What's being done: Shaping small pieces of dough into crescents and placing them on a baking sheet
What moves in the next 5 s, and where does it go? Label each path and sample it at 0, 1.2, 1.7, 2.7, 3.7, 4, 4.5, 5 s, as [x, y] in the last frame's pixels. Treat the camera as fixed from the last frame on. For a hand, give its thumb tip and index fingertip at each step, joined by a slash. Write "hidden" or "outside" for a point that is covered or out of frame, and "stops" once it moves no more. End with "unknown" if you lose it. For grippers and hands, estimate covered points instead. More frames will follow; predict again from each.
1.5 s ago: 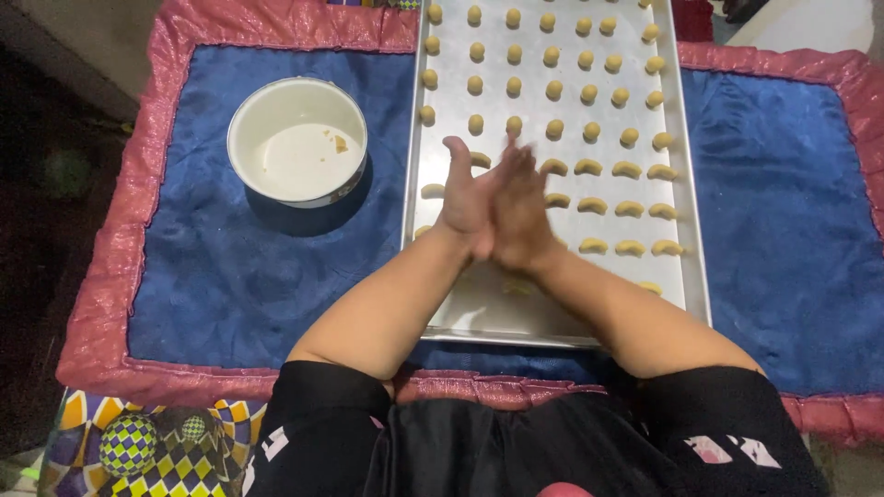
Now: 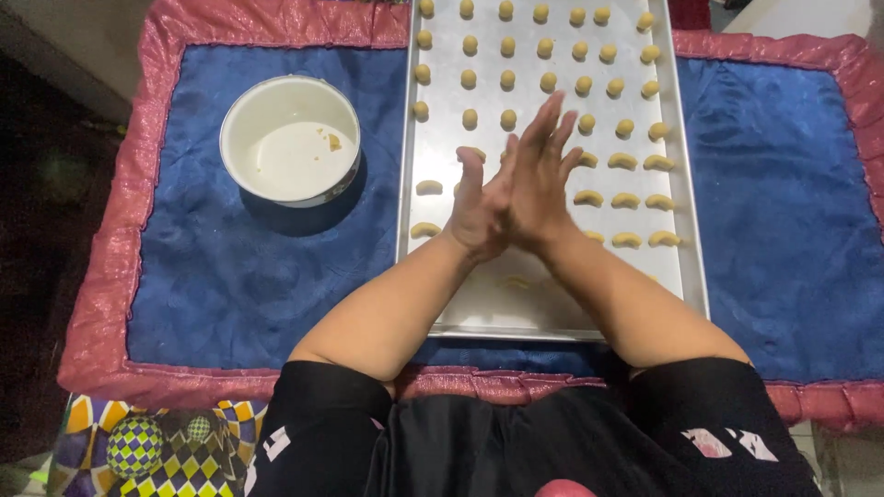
metal baking sheet: [546, 133] [546, 133] [546, 133] [551, 149] [595, 145] [615, 130] [621, 138] [657, 180]
small yellow dough piece: hidden [464, 146] [435, 146] [681, 165] stops
left hand: [439, 148]/[542, 126] [375, 99]/[378, 80] [360, 97]/[369, 85] [407, 101]/[421, 79] [406, 119]/[385, 120] [408, 120]/[369, 108] [412, 119]/[378, 109] [425, 112]/[397, 117]
right hand: [482, 188]/[550, 103] [453, 156]/[457, 145] [423, 160]/[430, 137] [414, 313]/[434, 307] [581, 375]/[588, 357] [701, 319]/[710, 309] [513, 208]/[514, 208] [606, 292]/[588, 290]

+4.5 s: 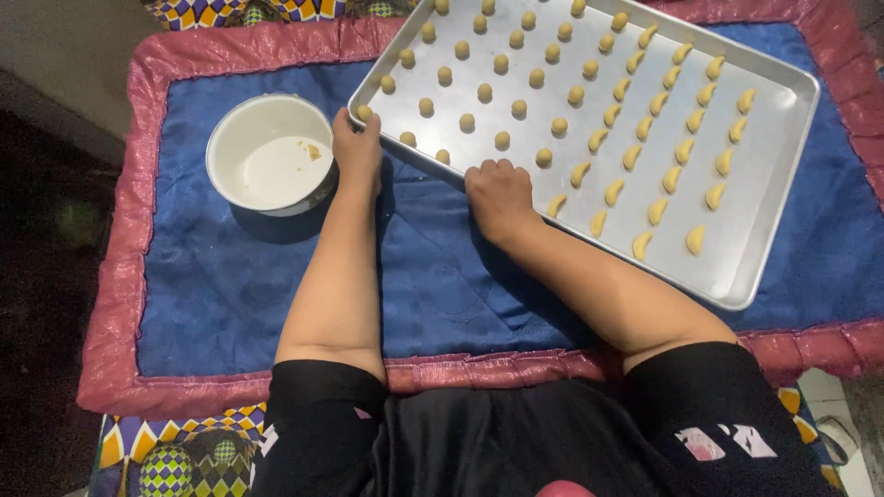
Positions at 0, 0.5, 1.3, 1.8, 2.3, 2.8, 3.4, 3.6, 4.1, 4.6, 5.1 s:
metal baking sheet: [580, 108] [618, 143] [633, 148] [630, 153] [567, 155] [540, 171] [542, 162] stops
small yellow dough piece: [606, 43] [606, 43] [606, 43] [606, 43] [606, 43] [606, 43] [606, 43] [606, 43] [448, 164] hidden hidden
left hand: [377, 113]/[345, 109] [384, 104]/[362, 113] [415, 71]/[403, 67] [419, 107]/[424, 91] [362, 216]/[350, 196] [411, 378]/[407, 364] [389, 266]/[393, 228] [404, 122]/[412, 117] [416, 123]/[412, 121] [429, 114]/[475, 101] [389, 125]/[488, 103]
right hand: [481, 185]/[481, 185] [578, 255]/[560, 255] [655, 277]/[658, 280] [653, 278]/[673, 280] [703, 257]/[707, 242] [697, 204]/[688, 189] [667, 167]/[689, 140] [550, 178]/[540, 159] [448, 165]/[444, 148] [431, 191]/[433, 131] [451, 181]/[474, 126]

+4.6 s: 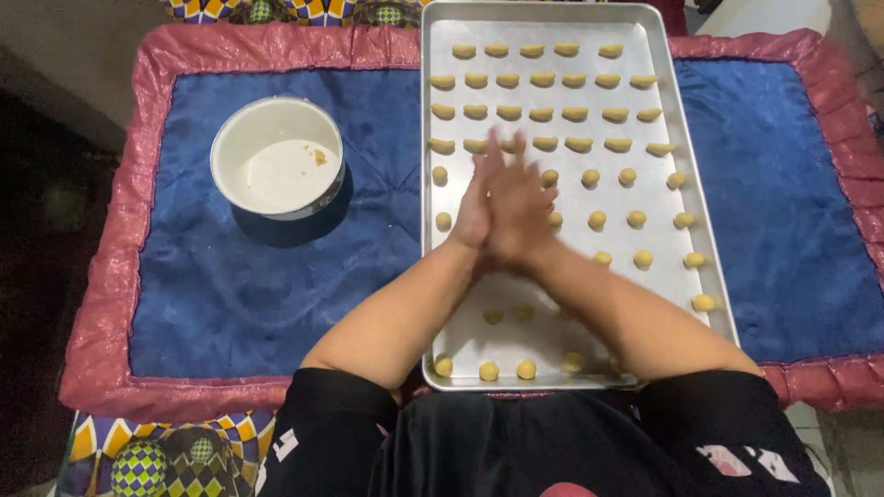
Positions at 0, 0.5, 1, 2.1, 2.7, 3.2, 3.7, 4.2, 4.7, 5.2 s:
small yellow dough piece: hidden hidden hidden [492, 197] [490, 170] [486, 172] [468, 187] [471, 185] [481, 174] hidden
left hand: [478, 136]/[523, 126] [434, 143]/[537, 130] [463, 173]/[551, 147] [441, 141]/[500, 138] [456, 128]/[462, 114] [431, 113]/[436, 110] [454, 137]/[501, 155] [460, 126]/[464, 114] [425, 115]/[441, 121] [393, 112]/[400, 106]
right hand: [468, 211]/[478, 152] [488, 203]/[518, 150] [499, 241]/[543, 140] [492, 208]/[494, 195] [498, 179]/[497, 167] [498, 181]/[494, 166] [477, 182]/[465, 166] [475, 193]/[472, 183] [497, 176]/[487, 171] [462, 171]/[456, 150]

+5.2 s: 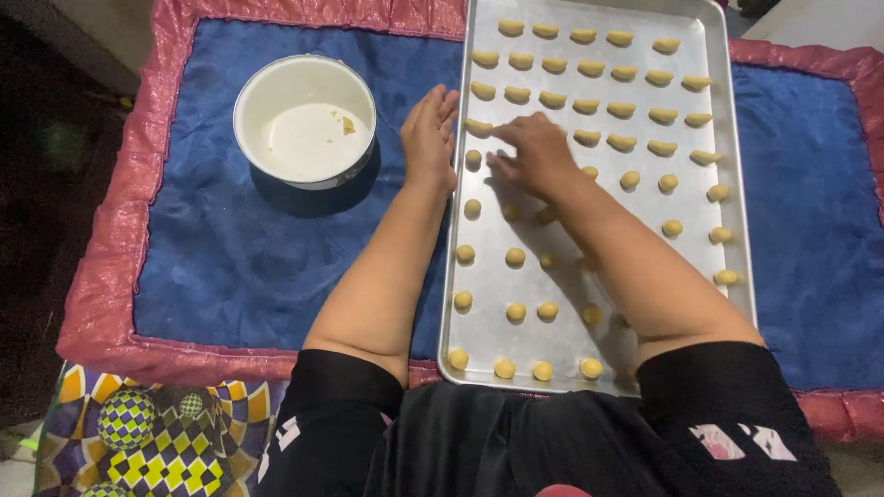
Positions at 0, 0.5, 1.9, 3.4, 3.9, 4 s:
small yellow dough piece: [472, 159] [507, 181] hidden [491, 164] stops
left hand: [433, 88]/[439, 82] [494, 121]/[530, 143] [506, 157]/[599, 141] [447, 88]/[452, 85] [478, 103]/[479, 93] [489, 98]/[482, 102]
right hand: [496, 159]/[492, 136] [498, 190]/[501, 165] [578, 190]/[641, 107] [501, 174]/[496, 165] [527, 169]/[532, 141] [548, 175]/[549, 165]

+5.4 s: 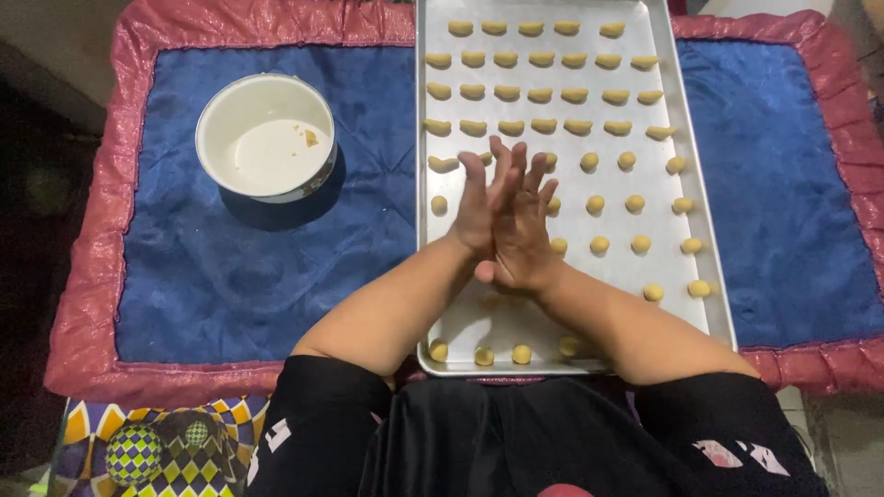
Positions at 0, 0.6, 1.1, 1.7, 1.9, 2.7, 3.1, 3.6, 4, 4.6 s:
small yellow dough piece: hidden [509, 213] [495, 210] [519, 166] [522, 164] stops
small yellow dough piece: [550, 162] [550, 162] [550, 162] hidden hidden [513, 212] hidden hidden hidden [509, 210]
left hand: [466, 177]/[530, 140] [446, 147]/[533, 150] [457, 133]/[482, 130] [465, 129]/[451, 125] [471, 132]/[455, 127] [493, 146]/[531, 179] [471, 150]/[543, 160] [465, 165]/[543, 141] [453, 173]/[524, 154] [442, 151]/[516, 149]
right hand: [476, 289]/[512, 168] [577, 189]/[552, 106] [499, 211]/[494, 211] [532, 173]/[526, 163] [530, 176]/[531, 160] [504, 174]/[522, 115] [498, 216]/[532, 130] [481, 207]/[521, 143] [532, 193]/[579, 110] [500, 229]/[513, 208]

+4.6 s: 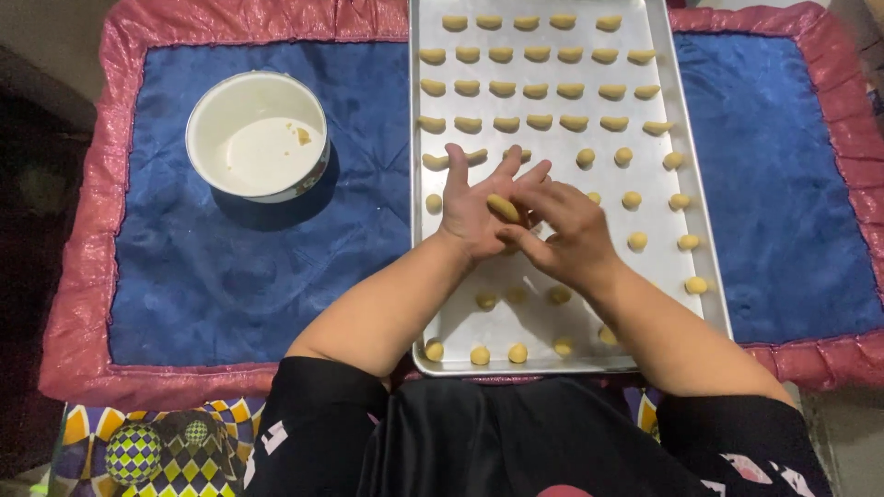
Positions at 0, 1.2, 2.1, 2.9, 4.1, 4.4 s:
small yellow dough piece: [503, 207] [543, 155] stops
small yellow dough piece: [586, 157] hidden [581, 160] hidden [505, 227] [509, 219]
left hand: [435, 146]/[510, 144] [468, 139]/[444, 131] [468, 142]/[463, 131] [442, 183]/[517, 163] [475, 253]/[540, 138] [441, 156]/[532, 151]
right hand: [494, 226]/[507, 205] [542, 170]/[538, 141] [582, 171]/[571, 153] [477, 270]/[485, 179] [525, 192]/[578, 99] [519, 216]/[531, 150]

